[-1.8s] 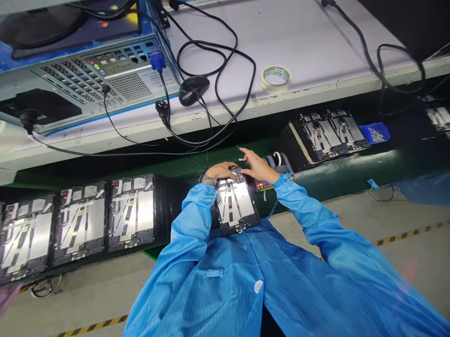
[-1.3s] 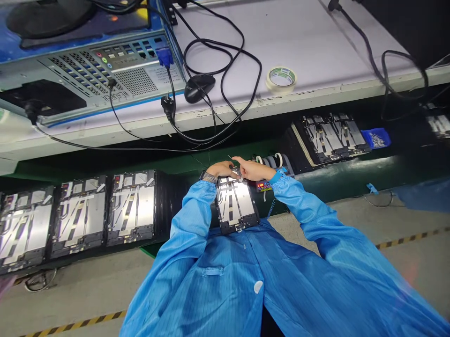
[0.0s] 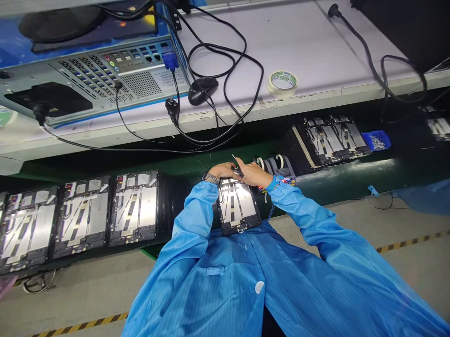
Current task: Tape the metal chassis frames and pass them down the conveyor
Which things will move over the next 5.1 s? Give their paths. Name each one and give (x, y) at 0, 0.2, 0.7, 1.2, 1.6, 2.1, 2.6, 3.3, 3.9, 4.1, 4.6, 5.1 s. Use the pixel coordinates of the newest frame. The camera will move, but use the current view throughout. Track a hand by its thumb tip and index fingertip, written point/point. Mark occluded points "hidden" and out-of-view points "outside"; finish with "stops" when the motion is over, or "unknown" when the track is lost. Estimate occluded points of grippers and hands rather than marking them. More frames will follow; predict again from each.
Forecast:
strip of white tape: (234, 157) (234, 156) (249, 156) (246, 158) (216, 169) (207, 168) (209, 169) (216, 187) (216, 187) (216, 186) (215, 187) (217, 184)
left hand: (240, 180)/(237, 170) (241, 180)/(237, 170) (242, 179)/(236, 169) (241, 176)/(236, 165) (208, 183)/(207, 172) (217, 188)/(212, 182) (218, 185)/(213, 181) (217, 186)/(213, 176) (218, 186)/(217, 180) stops
right hand: (243, 180)/(236, 159) (242, 179)/(237, 157) (245, 175)/(249, 158) (245, 182)/(248, 158) (226, 190)/(219, 171) (221, 182)/(210, 170) (223, 182)/(211, 171) (226, 191)/(218, 187) (229, 185)/(218, 187) (230, 184)/(219, 187) (227, 186)/(217, 191) (229, 189)/(220, 184)

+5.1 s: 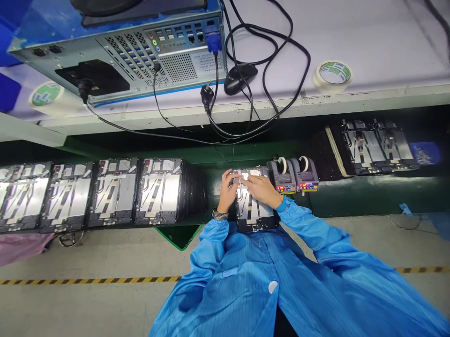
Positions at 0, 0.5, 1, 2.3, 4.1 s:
metal chassis frame: (255, 199) (255, 199) (255, 199) (203, 212) (5, 246)
left hand: (239, 180)/(241, 177) (239, 179)/(240, 177) (239, 182)/(235, 172) (155, 250)/(160, 218) outside
right hand: (250, 186)/(240, 180) (250, 186)/(241, 183) (274, 192)/(273, 185) (219, 230)/(229, 199) unknown

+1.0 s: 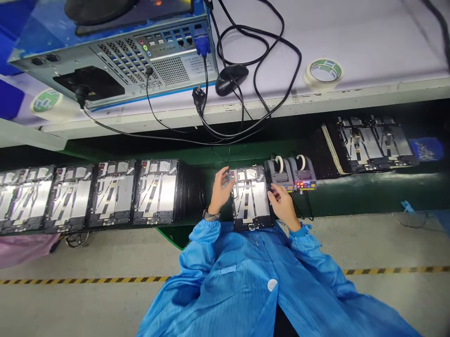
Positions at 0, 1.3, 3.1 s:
metal chassis frame: (251, 198) (187, 219) (1, 251)
left hand: (234, 181)/(230, 172) (148, 249)/(154, 217) outside
right hand: (269, 191)/(268, 184) (212, 229)/(223, 198) unknown

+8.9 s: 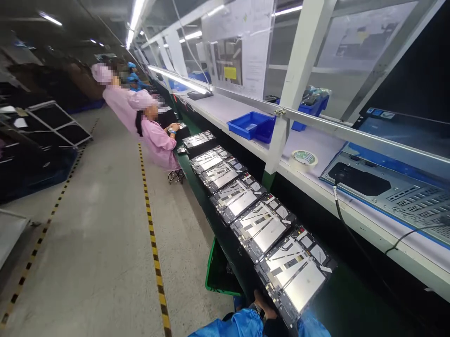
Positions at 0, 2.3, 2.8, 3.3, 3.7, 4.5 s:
stack of metal chassis frames: (262, 227) hidden hidden (223, 174) stops
stack of metal chassis frames: (238, 198) hidden hidden (210, 161) (210, 161) hidden
stack of metal chassis frames: (221, 175) hidden hidden (194, 152) hidden hidden
stack of metal chassis frames: (210, 159) hidden hidden (185, 144) hidden hidden

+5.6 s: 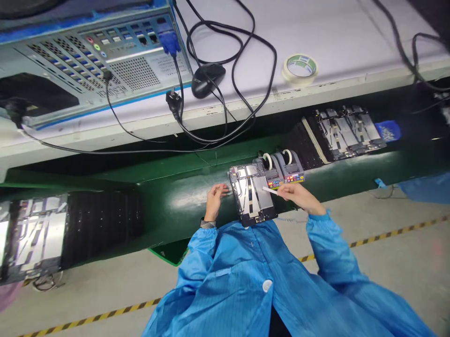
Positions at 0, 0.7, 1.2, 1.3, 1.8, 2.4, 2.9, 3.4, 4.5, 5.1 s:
strip of white tape: (270, 190) (245, 183) (246, 184) (245, 183) (246, 184) (246, 183) (251, 185) (251, 185) hidden hidden
left hand: (222, 186)/(224, 186) (225, 184)/(226, 183) (233, 184)/(230, 183) (233, 184)/(230, 183) (234, 185)/(230, 182) (234, 186)/(230, 175) (258, 212)/(259, 196) (259, 209)/(260, 195) (250, 203)/(247, 186) (250, 201)/(249, 188)
right hand: (276, 194)/(276, 196) (246, 183)/(249, 184) (248, 182)/(249, 184) (248, 182)/(248, 183) (249, 182)/(249, 183) (252, 184)/(253, 184) (254, 181)/(258, 185) (255, 180)/(256, 183) (276, 180)/(281, 187) (291, 185)/(291, 187)

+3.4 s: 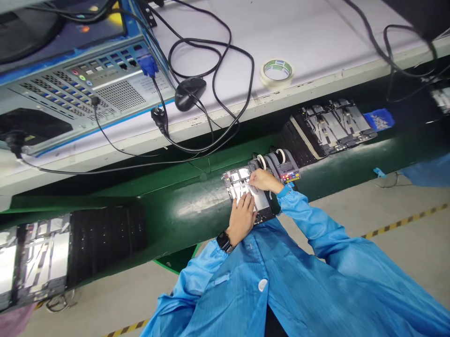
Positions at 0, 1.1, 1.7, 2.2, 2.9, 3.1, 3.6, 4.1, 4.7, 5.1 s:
strip of white tape: hidden hidden hidden (296, 184) (301, 187) (302, 177) (259, 152) (247, 149) (243, 155) (243, 154)
left hand: (256, 211)/(256, 197) (247, 206)/(242, 189) (246, 204)/(244, 191) (246, 204)/(244, 190) (246, 201)/(245, 192) (257, 185)/(254, 173) (250, 173)/(248, 165) (252, 173)/(246, 166) stops
right hand: (250, 182)/(252, 185) (271, 180)/(277, 187) (288, 183)/(289, 186) (293, 185)/(294, 186) (293, 188)/(301, 188) (290, 183)/(300, 180) (254, 171)/(260, 154) (255, 171)/(250, 150) (256, 172)/(244, 157) (254, 173)/(244, 155)

